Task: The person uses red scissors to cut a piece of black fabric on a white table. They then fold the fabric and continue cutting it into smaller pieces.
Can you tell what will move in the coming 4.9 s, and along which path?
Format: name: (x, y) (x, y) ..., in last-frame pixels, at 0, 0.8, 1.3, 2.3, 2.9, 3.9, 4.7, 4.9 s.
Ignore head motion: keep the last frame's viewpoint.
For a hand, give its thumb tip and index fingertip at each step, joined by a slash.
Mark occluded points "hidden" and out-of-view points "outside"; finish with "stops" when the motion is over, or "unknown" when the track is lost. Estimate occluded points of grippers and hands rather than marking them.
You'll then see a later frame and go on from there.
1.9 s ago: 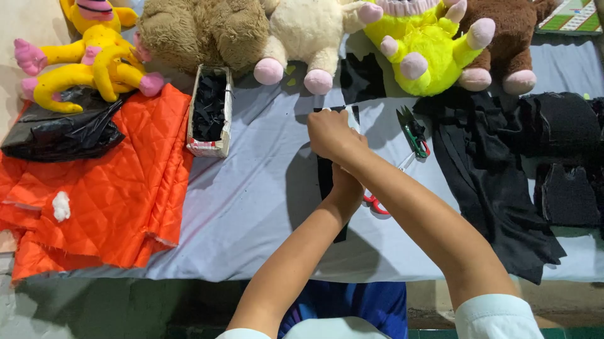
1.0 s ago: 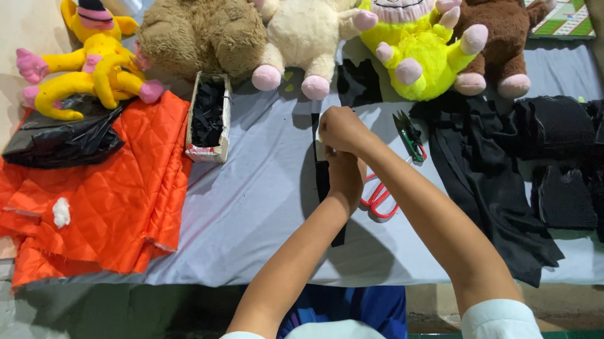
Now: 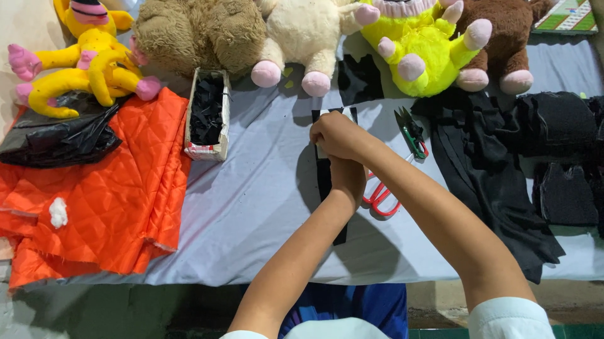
small yellow tailor's chalk: hidden hidden (319, 134) hidden hidden hidden hidden (341, 103)
left hand: (350, 169)/(352, 157) (353, 168)/(353, 157) (352, 170)/(352, 155) (352, 172)/(356, 152) (352, 172)/(353, 154) (354, 166)/(348, 145) stops
right hand: (320, 138)/(315, 144) (319, 141)/(318, 140) (318, 132)/(317, 130) (329, 125)/(330, 125) (322, 127)/(321, 128) (324, 105)/(323, 109) (325, 99)/(324, 102) (333, 105)/(330, 101)

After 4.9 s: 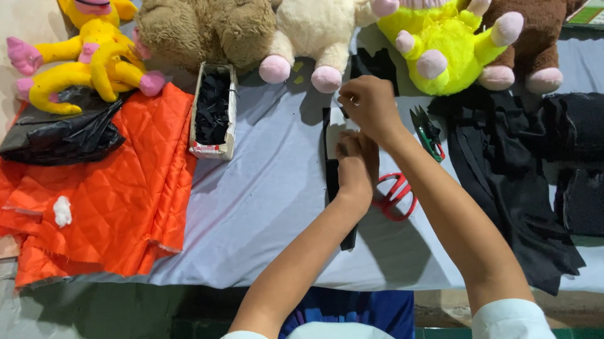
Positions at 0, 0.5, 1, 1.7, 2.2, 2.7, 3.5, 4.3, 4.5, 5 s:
small yellow tailor's chalk: (351, 99) (354, 105) (353, 109) (352, 108) (346, 111) hidden hidden hidden hidden hidden
left hand: (358, 166)/(357, 141) (359, 148)/(357, 144) (355, 134)/(346, 121) (359, 134)/(338, 113) (356, 135)/(339, 114) (341, 140)/(341, 117) (358, 129)/(343, 118) (343, 136)/(341, 117) (346, 138)/(342, 114) (358, 135)/(340, 116)
right hand: (343, 100)/(340, 96) (359, 101)/(358, 96) (359, 104)/(359, 100) (355, 106)/(357, 105) (353, 113)/(350, 111) (352, 111)/(348, 107) (347, 104)/(340, 103) (353, 112)/(344, 109) (356, 109)/(345, 110) (355, 107)/(350, 110)

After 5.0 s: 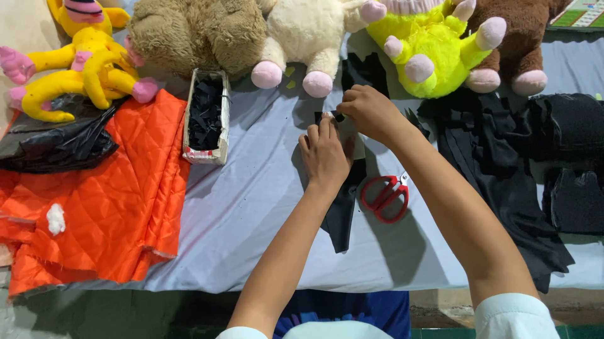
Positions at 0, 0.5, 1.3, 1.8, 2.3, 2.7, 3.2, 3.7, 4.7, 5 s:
black fabric piece: (346, 190) (346, 190) (346, 190) (346, 190) (346, 190) (346, 190) (357, 170) (347, 147) (388, 160) (381, 154)
white paper pattern template: (355, 143) (355, 143) (276, 132) (282, 140) stops
small yellow tailor's chalk: hidden hidden (369, 127) (344, 127) (281, 125) stops
left hand: (351, 137)/(332, 119) (354, 140)/(334, 120) (318, 127)/(314, 110) (340, 129)/(342, 126) (286, 122)/(280, 107) (338, 141)/(324, 122) (318, 125)/(321, 121) (317, 121)/(309, 85) (352, 164)/(353, 161) (348, 162)/(344, 140)
right hand: (346, 109)/(342, 113) (349, 99)/(346, 102) (373, 127)/(372, 120) (361, 137)/(357, 133) (364, 135)/(362, 129) (389, 122)/(387, 118) (360, 138)/(352, 133) (339, 166)/(344, 164) (386, 158)/(374, 139) (378, 138)/(380, 114)

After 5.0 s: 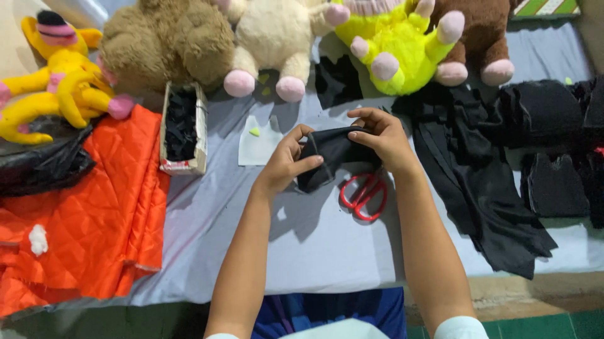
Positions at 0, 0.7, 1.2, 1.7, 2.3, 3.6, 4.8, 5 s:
black fabric piece: (334, 151) (320, 148) (312, 147) (311, 145) (314, 147) (305, 153) (317, 150) (320, 153)
red-handled scissors: (367, 191) (367, 191) (354, 190) (355, 196) (355, 196) (296, 142) (352, 144) (358, 142)
left hand: (321, 162)/(316, 141) (305, 136)/(311, 120) (303, 137)/(302, 118) (307, 138)/(303, 118) (311, 141)/(307, 121) (312, 133)/(309, 131) (325, 161)/(317, 115) (317, 143)/(320, 126)
right hand: (349, 137)/(350, 113) (382, 129)/(393, 123) (375, 156)/(384, 149) (370, 155)/(374, 142) (375, 155)/(377, 144) (315, 160)/(317, 131) (339, 145)/(355, 132) (343, 139)/(364, 129)

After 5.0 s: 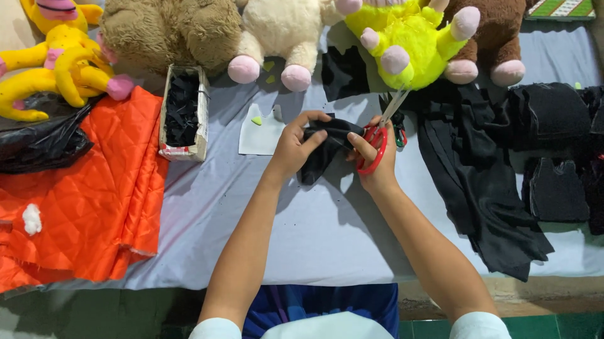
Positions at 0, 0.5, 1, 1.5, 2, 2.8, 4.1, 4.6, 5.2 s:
black fabric piece: (328, 146) (319, 141) (313, 139) (315, 142) (315, 143) (314, 140) (315, 137) (321, 145) (328, 139)
red-handled scissors: (377, 137) (381, 156) (358, 163) (357, 168) (357, 169) (356, 167) (359, 161) (365, 116) (375, 115)
left hand: (325, 136)/(330, 119) (312, 123)/(313, 108) (324, 150)/(321, 117) (328, 155)/(328, 120) (328, 155)/(329, 121) (325, 154)/(326, 119) (322, 150)/(319, 114) (324, 129)/(327, 113) (325, 134)/(334, 121)
right hand: (352, 133)/(373, 123) (376, 153)/(351, 154) (352, 174)/(342, 178) (345, 178)/(343, 177) (344, 179)/(345, 176) (344, 175)/(347, 178) (347, 166)/(348, 170) (341, 120)/(358, 111) (354, 119)/(366, 104)

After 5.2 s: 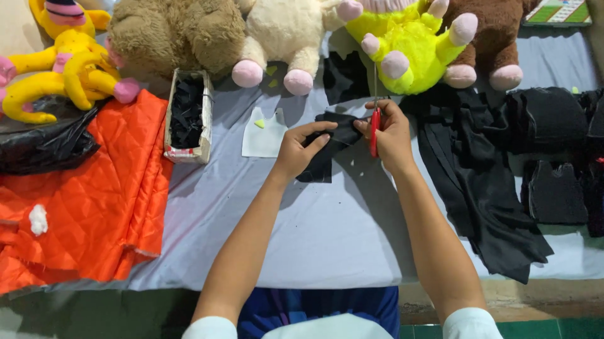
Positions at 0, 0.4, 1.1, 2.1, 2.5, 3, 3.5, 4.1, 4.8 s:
black fabric piece: (329, 141) (315, 139) (319, 147) stops
red-handled scissors: (376, 118) (384, 149) (349, 170) stops
left hand: (327, 136)/(335, 124) (307, 129)/(311, 111) (318, 162)/(324, 127) (324, 167)/(329, 127) (325, 170)/(332, 129) (324, 169)/(330, 128) stops
right hand: (355, 122)/(367, 107) (369, 145)/(352, 136) (337, 177)/(329, 180) (333, 179)/(336, 184) (334, 181)/(336, 184) (329, 180)/(337, 186) (330, 178)/(335, 187) (329, 177)/(339, 187) (331, 177)/(341, 188)

